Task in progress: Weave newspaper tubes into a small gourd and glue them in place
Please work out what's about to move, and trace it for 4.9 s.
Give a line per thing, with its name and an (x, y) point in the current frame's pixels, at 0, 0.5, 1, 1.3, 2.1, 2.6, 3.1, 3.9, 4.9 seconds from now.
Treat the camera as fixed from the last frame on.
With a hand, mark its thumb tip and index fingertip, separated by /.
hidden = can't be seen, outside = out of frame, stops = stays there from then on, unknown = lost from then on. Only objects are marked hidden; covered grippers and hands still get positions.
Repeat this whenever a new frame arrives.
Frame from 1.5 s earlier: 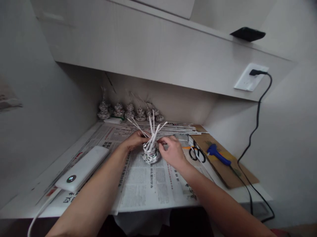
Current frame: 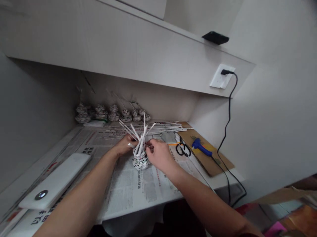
woven newspaper gourd with loose tube spokes: (141, 157) (139, 156) (136, 155) (136, 154) (138, 153) (138, 154) (138, 154) (138, 155) (130, 158)
blue hot glue gun: (200, 146) (200, 146) (201, 147) (202, 142) (162, 150) (161, 149) (157, 153) (155, 154) (195, 141)
left hand: (144, 145)/(143, 145) (142, 144)/(142, 143) (138, 140)/(138, 141) (137, 140)/(138, 140) (139, 140)/(139, 140) (139, 140)/(139, 140) (140, 140)/(140, 141) (139, 141)/(140, 142) (136, 143)/(135, 144)
right hand: (148, 147)/(147, 146) (150, 146)/(148, 144) (207, 152)/(206, 146) (200, 145)/(201, 142) (164, 160)/(168, 166) (162, 158)/(166, 164) (159, 161)/(158, 161) (158, 161)/(159, 159) (194, 144)/(193, 142)

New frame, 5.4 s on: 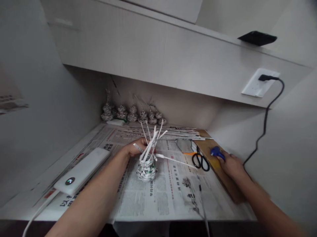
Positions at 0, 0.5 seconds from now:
right hand: (221, 156)/(224, 152) (166, 134)/(163, 133)

